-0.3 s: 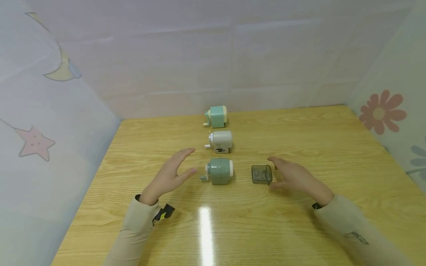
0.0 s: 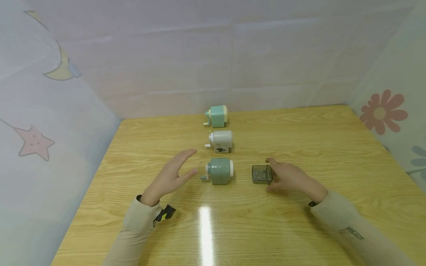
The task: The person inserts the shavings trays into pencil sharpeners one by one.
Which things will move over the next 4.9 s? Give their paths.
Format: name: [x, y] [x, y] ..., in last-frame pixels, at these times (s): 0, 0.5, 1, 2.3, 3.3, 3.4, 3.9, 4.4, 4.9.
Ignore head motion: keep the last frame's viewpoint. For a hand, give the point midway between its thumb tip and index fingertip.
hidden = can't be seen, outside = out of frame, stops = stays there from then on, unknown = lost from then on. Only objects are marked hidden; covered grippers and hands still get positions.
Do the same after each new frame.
dark transparent shavings tray: [262, 174] [262, 174] [262, 174] [251, 177] [244, 178] [243, 178] [240, 177] stops
left hand: [201, 161] [213, 167] [218, 166] stops
right hand: [271, 175] [270, 175] [271, 176] [260, 179] [252, 180] [252, 180] [249, 179] [246, 178] [245, 177]

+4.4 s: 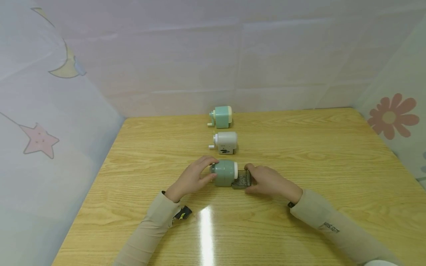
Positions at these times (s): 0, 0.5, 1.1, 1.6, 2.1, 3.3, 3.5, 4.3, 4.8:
right hand: [250, 181] [249, 179] [247, 178] [246, 178] [245, 178] [241, 178] [240, 178] stops

